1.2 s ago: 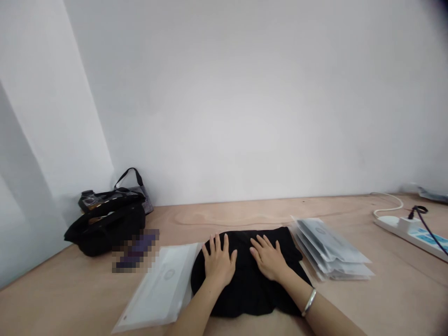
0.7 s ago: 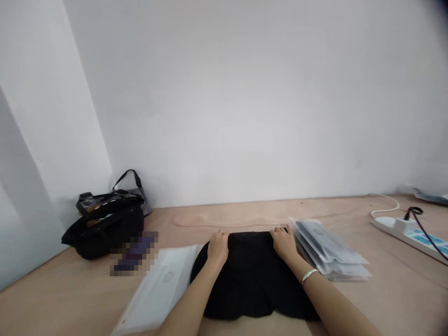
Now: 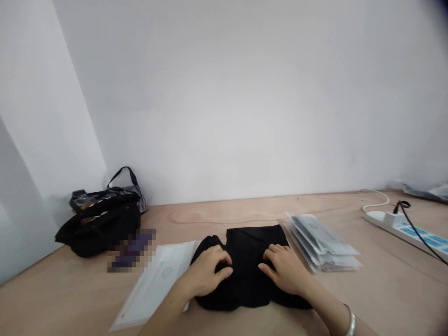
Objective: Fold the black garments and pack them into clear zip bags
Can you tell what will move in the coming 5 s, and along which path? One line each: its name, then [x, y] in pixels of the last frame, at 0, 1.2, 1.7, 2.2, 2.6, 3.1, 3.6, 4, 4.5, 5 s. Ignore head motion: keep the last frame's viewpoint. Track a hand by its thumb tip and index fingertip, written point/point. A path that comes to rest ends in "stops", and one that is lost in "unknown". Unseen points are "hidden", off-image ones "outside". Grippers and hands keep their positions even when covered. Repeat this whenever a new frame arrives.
black balaclava: [246, 267] [258, 266] stops
frosted zip bag with logo: [321, 235] [321, 235] [321, 235] [321, 235] [324, 237] [257, 231] [238, 275] [235, 276] stops
left hand: [228, 272]/[233, 268] [240, 265]/[239, 248] [247, 288]/[237, 254] unknown
right hand: [263, 267]/[264, 262] [261, 300]/[252, 262] [253, 288]/[249, 256] [261, 292]/[255, 261] [299, 228]/[294, 220] [273, 244]/[258, 230] [264, 262]/[257, 239] [258, 262]/[258, 245] [262, 257]/[257, 244] [246, 234]/[248, 238]

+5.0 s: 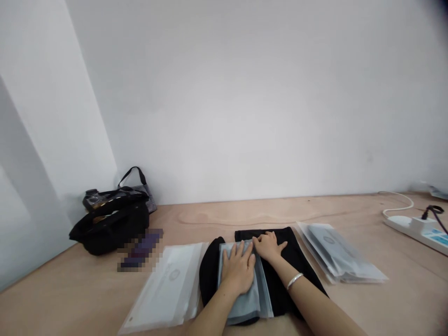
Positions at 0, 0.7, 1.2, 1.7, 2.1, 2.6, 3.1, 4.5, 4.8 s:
black balaclava: hidden hidden hidden [262, 265] [276, 249] [284, 252] [284, 252] [271, 249] [266, 250]
frosted zip bag with logo: [244, 281] [242, 281] [244, 279] [244, 279] [244, 279] [242, 280] [184, 278] [163, 290] [163, 290]
right hand: [255, 236]/[257, 241] [269, 296]/[271, 307] [259, 262]/[259, 262] [263, 253]/[265, 253] [289, 235]/[293, 228] [266, 264]/[265, 246] unknown

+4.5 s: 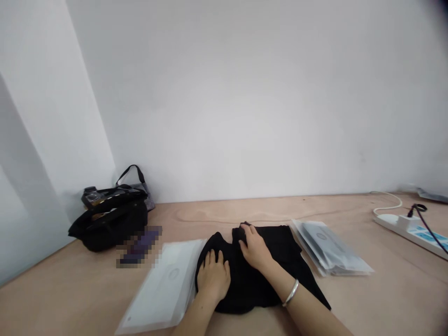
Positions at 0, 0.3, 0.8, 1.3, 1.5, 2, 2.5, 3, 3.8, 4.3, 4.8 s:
black balaclava: [266, 245] [261, 246] [261, 245] [251, 246] [252, 246] [252, 246] [253, 244] [255, 268] [267, 272] stops
left hand: [226, 262]/[219, 251] [225, 262]/[218, 251] [262, 260]/[261, 249] [226, 254]/[220, 255] [240, 252]/[235, 238] [240, 244]/[235, 231] [232, 226]/[234, 227] [225, 289]/[229, 287] [239, 258]/[232, 242] [246, 263]/[232, 246] [245, 263]/[232, 247]
right hand: [242, 242]/[240, 226] [255, 240]/[247, 237] [286, 261]/[268, 243] [289, 251]/[272, 239] [277, 252]/[266, 240] [280, 248]/[266, 238] [281, 233]/[273, 230] [307, 292]/[288, 282] [263, 280]/[263, 254] [264, 272]/[259, 249] [308, 234]/[305, 232]

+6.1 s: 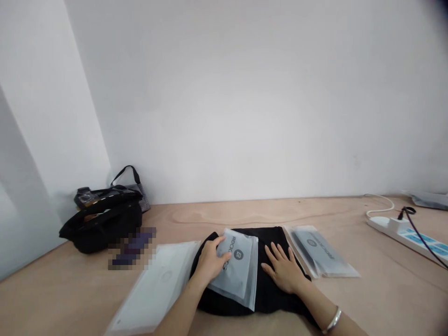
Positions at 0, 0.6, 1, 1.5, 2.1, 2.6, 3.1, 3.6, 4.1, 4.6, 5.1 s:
black balaclava: hidden hidden hidden hidden hidden [237, 263] [266, 248] [271, 249] stops
frosted zip bag with logo: [235, 267] [224, 277] [225, 275] [225, 277] [225, 276] [225, 276] [228, 279] [226, 279] [169, 276] [156, 282] [156, 282]
left hand: [226, 253]/[223, 237] [243, 255]/[245, 243] [240, 254]/[239, 241] [237, 253]/[238, 242] [237, 253]/[237, 241] [227, 245]/[230, 237] [234, 256]/[232, 245] [214, 261]/[217, 246] [164, 260]/[159, 261] [222, 259]/[224, 253] [246, 272]/[244, 253]

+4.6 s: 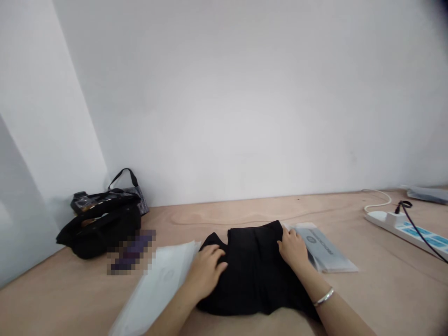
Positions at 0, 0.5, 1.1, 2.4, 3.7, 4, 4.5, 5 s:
black balaclava: [270, 247] [270, 247] [258, 248] [247, 247] [247, 256] [246, 272] stops
left hand: [222, 260]/[224, 254] [247, 272]/[244, 253] [245, 277]/[218, 253] [227, 249]/[226, 237] [213, 250]/[222, 248] [204, 302]/[216, 298] [242, 288]/[241, 258] [241, 283]/[239, 253]
right hand: [282, 241]/[284, 231] [283, 240]/[284, 231] [225, 245]/[226, 236] [263, 248]/[259, 240] [290, 252]/[273, 241] [306, 301]/[291, 290] [269, 237]/[265, 229] [263, 233]/[264, 225]

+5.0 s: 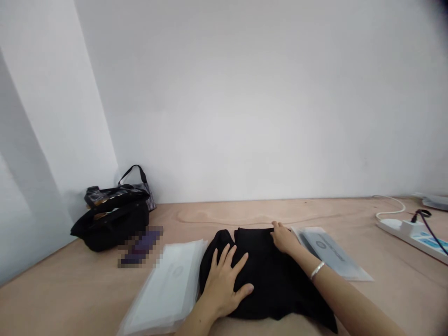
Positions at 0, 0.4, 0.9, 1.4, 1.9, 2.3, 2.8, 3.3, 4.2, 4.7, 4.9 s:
black balaclava: [259, 274] [255, 272] [256, 265] [265, 265] stops
frosted zip bag with black garment inside: [333, 254] [333, 254] [333, 254] [331, 252] [267, 227] [243, 269] [242, 271] [240, 271] stops
left hand: [251, 285]/[249, 254] [247, 272]/[240, 253] [254, 273]/[242, 250] [247, 267]/[237, 242] [241, 256]/[237, 235] [250, 277]/[251, 252] [253, 272]/[244, 258] [254, 252]/[249, 237] [248, 251]/[247, 239] [249, 252]/[247, 240] [248, 245]/[246, 238]
right hand: [271, 234]/[272, 227] [259, 278]/[263, 253] [263, 282]/[260, 256] [308, 245]/[303, 240] [285, 240]/[268, 226] [267, 266]/[250, 253] unknown

